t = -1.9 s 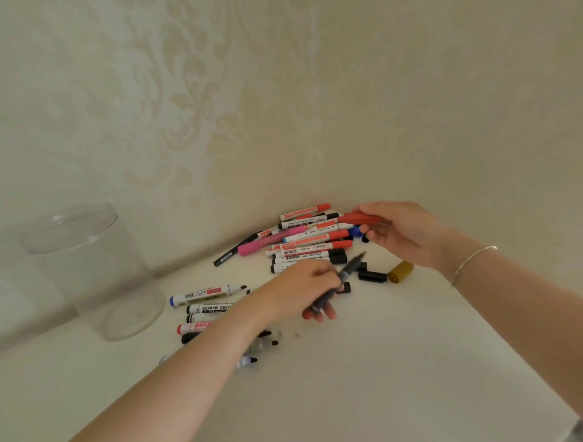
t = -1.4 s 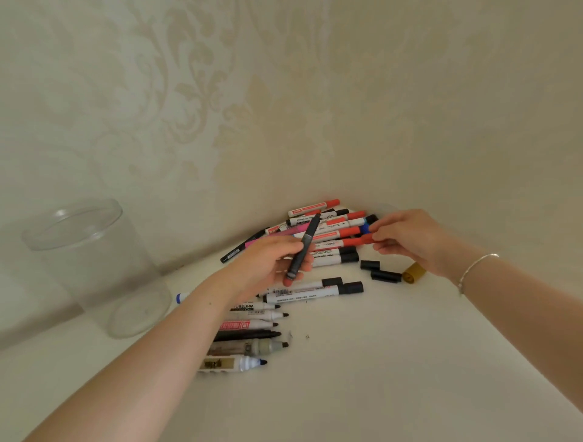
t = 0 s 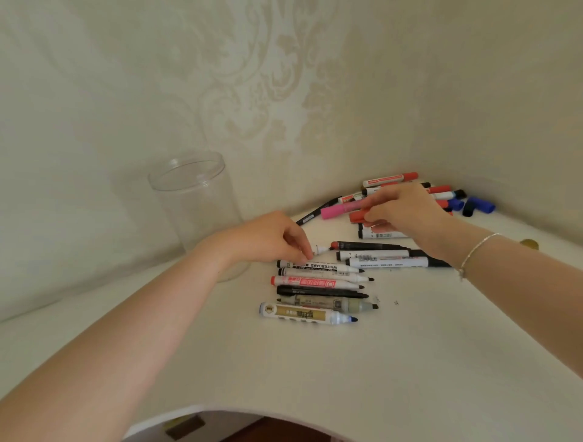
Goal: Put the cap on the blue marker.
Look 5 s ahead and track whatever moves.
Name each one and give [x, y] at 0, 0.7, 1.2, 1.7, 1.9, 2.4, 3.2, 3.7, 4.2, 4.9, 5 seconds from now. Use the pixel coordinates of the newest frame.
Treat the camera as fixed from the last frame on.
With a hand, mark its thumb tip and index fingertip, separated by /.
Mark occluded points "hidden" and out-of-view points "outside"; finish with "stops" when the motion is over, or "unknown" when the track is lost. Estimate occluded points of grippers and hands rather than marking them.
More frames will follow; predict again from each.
black marker with red end: [367, 246] [367, 246] [367, 246] [367, 246] [367, 246] [367, 246] [367, 246] [367, 246] [374, 247] [389, 207] [390, 202]
red cap: [359, 217] [390, 179] [406, 173] [406, 169] [419, 165] [439, 186] [463, 220] [457, 214] stops
short black cap: [461, 243] [461, 243] [461, 243] [461, 243] [461, 243] [461, 243] [461, 243] [461, 243] [459, 241] [441, 177] [437, 160]
pink marker: [346, 208] [346, 208] [346, 208] [366, 191] [359, 191] [383, 166] stops
thin black pen: [317, 212] [325, 203] [329, 206] [316, 209] [311, 211] [297, 215] stops
left hand: [309, 261]/[314, 259] [310, 208]/[322, 195] [315, 208]/[319, 207] [366, 205]/[367, 201] [349, 210]/[348, 209] [411, 219]/[421, 196] [401, 208]/[401, 205] [361, 239]/[367, 237] [354, 245]/[360, 243] [376, 219]/[383, 219] [377, 216]/[384, 217]
right hand: [369, 218]/[359, 209] [397, 176]/[390, 168] [413, 173]/[404, 167] [414, 168]/[405, 160] [428, 164]/[419, 157] [447, 187]/[442, 180] [453, 203]/[447, 204] [460, 242]/[456, 240] [470, 260]/[462, 238] [444, 174]/[432, 165] [439, 160]/[429, 150]

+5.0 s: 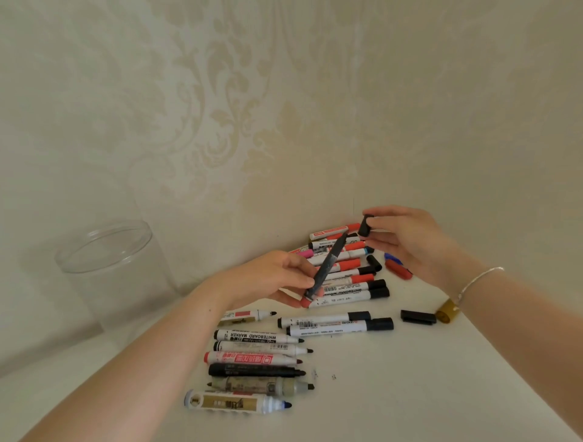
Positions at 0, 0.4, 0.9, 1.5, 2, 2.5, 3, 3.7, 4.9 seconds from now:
black marker with red end: [325, 267] [326, 266] [321, 265] [318, 270] [315, 247] [322, 250] [356, 253] [358, 249] [340, 241]
short black cap: [365, 225] [367, 226] [348, 231] [339, 241] [330, 237] [401, 277] [395, 291] stops
long black cap with clip: [418, 317] [418, 317] [418, 317] [418, 317] [418, 317] [418, 317] [414, 318] [393, 219] [422, 294]
left hand: [313, 282]/[320, 282] [314, 279]/[320, 280] [308, 279]/[317, 273] [305, 279]/[319, 276] [322, 242]/[329, 249] [320, 247]/[332, 255] [360, 250]/[371, 253] [365, 245]/[374, 259] [344, 237]/[354, 243]
right hand: [368, 225]/[358, 215] [369, 221]/[355, 214] [349, 228]/[343, 222] [338, 236]/[339, 228] [328, 227]/[332, 225] [398, 269]/[390, 268] [419, 326]/[415, 313] [394, 220]/[391, 207] [415, 284]/[409, 279]

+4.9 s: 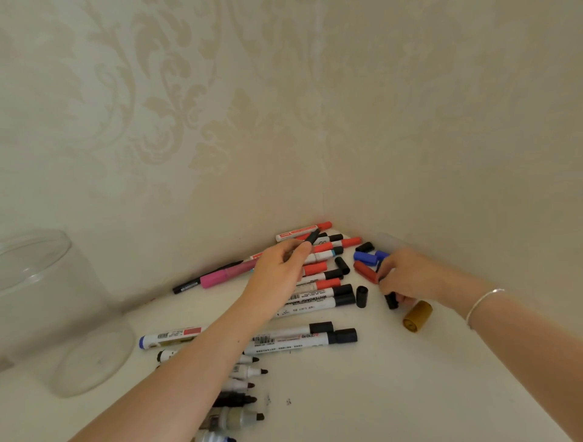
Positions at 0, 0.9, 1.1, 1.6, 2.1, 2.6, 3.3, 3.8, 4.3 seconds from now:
black marker with red end: [302, 244] [290, 231] [287, 232] [294, 245] [283, 252] [305, 243] [305, 245] [287, 267] [281, 266]
white marker with teal ends: [314, 257] [314, 257] [314, 257] [314, 257] [292, 261] [269, 264] [249, 269] [272, 288] [295, 307]
left hand: [305, 240]/[317, 246] [288, 228]/[301, 235] [287, 228]/[299, 236] [308, 256]/[301, 250] [286, 257]/[288, 250] [310, 248]/[313, 250] [319, 257]/[318, 256] [306, 297]/[294, 286] [299, 282]/[293, 272]
right hand: [383, 288]/[377, 283] [369, 241]/[352, 233] [348, 246]/[329, 236] [351, 251]/[337, 246] [362, 242]/[350, 245] [359, 212]/[352, 212] [370, 255]/[361, 253] [351, 274]/[349, 262] [345, 249]/[323, 229]

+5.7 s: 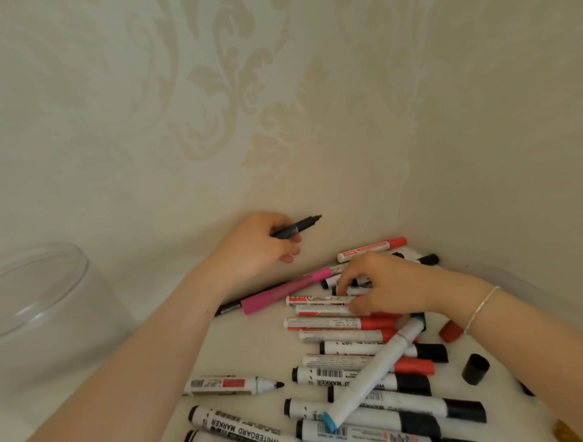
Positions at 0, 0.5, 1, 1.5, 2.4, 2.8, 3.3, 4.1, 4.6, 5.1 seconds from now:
black marker with red end: [290, 231] [293, 241] [348, 305] [375, 330] [385, 302] [366, 284] [347, 288] [339, 294] stops
red cap: [452, 331] [452, 331] [452, 331] [455, 327] [425, 276] [401, 273] [380, 288] [376, 292] stops
white and gold marker with blue end: [223, 386] [223, 386] [223, 386] [223, 386] [223, 386] [223, 386] [223, 386] [223, 386] [227, 387] [262, 318]
black cap: [418, 314] [418, 314] [418, 314] [418, 314] [418, 314] [418, 314] [418, 314] [437, 312] [312, 327] [438, 308]
left hand: [295, 247]/[298, 243] [307, 245]/[304, 257] [347, 317]/[350, 312] [391, 334]/[398, 328] [372, 301]/[390, 315] [400, 284]/[405, 284] [356, 286]/[364, 273] [302, 305]/[314, 302] [250, 395]/[257, 372] [276, 316]/[277, 313]
right hand: [345, 306]/[331, 295] [346, 286]/[328, 285] [431, 272]/[401, 279] [477, 325]/[437, 310] [439, 279]/[428, 258] [414, 274]/[395, 260] [465, 266]/[444, 249] [436, 309]/[436, 308] [314, 316]/[297, 312] [437, 299]/[431, 299]

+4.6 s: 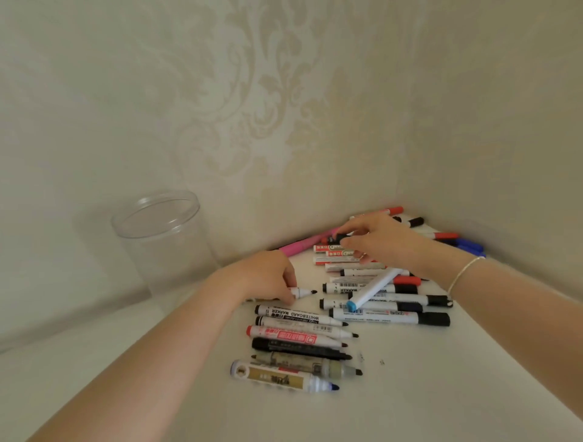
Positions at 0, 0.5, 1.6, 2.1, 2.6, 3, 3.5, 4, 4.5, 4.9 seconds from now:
white and gold marker with blue end: [278, 295] [304, 244] [366, 226] [365, 232] [366, 233] [367, 233] [370, 230] [370, 225] [371, 224] [364, 211]
blue cap: [471, 246] hidden [416, 188] [401, 169] [387, 183] [391, 183] [388, 182] [386, 190] stops
black cap: [342, 238] [422, 232] [447, 267] stops
left hand: [294, 301]/[297, 290] [313, 243]/[313, 244] [372, 204]/[395, 209] [372, 208]/[390, 214] [374, 207]/[390, 214] [373, 206]/[391, 210] [382, 197]/[394, 202] [383, 196]/[393, 203] [388, 199]/[395, 205] [384, 197]/[391, 206]
right hand: [340, 240]/[328, 238] [422, 234]/[419, 236] [415, 196]/[403, 176] [402, 166]/[397, 158] [386, 181]/[381, 172] [390, 175]/[391, 167] [384, 176]/[389, 169] [383, 174]/[388, 174] [386, 180]/[396, 182] [387, 180]/[393, 180]

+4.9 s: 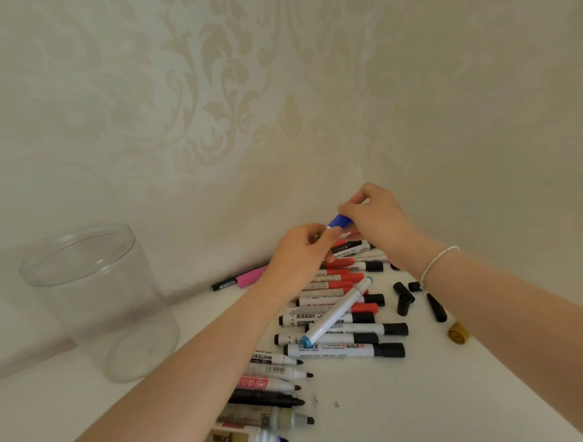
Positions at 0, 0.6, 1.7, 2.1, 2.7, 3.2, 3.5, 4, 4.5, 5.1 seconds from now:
white and gold marker with blue end: [319, 239] [323, 268] [299, 280] stops
blue cap: [340, 221] [345, 267] [343, 274] [343, 274] [343, 274] [343, 274] [343, 274] hidden hidden hidden
white and gold marker with blue tip: [239, 437] [239, 437] [239, 437] [239, 437] outside [324, 321] [352, 299] [348, 277] [334, 271] [335, 284]
blue cap: [420, 267] [420, 267] [341, 259] [319, 339] [303, 389] [378, 298] [385, 275] [377, 259] [361, 259] [367, 276]
left hand: [336, 225]/[345, 234] [328, 266]/[328, 253] [282, 305]/[291, 306] [261, 401]/[270, 403] outside/[256, 429] [333, 317]/[337, 319] [359, 292]/[361, 292] [368, 269]/[367, 267] [349, 267]/[350, 260] [360, 283]/[355, 267]
right hand: [340, 206]/[346, 207] [409, 242]/[400, 236] [341, 257]/[328, 237] [319, 306]/[307, 288] [307, 353]/[306, 330] [386, 282]/[386, 268] [389, 266]/[389, 253] [384, 251]/[381, 240] [366, 254]/[366, 241] [354, 260]/[349, 271]

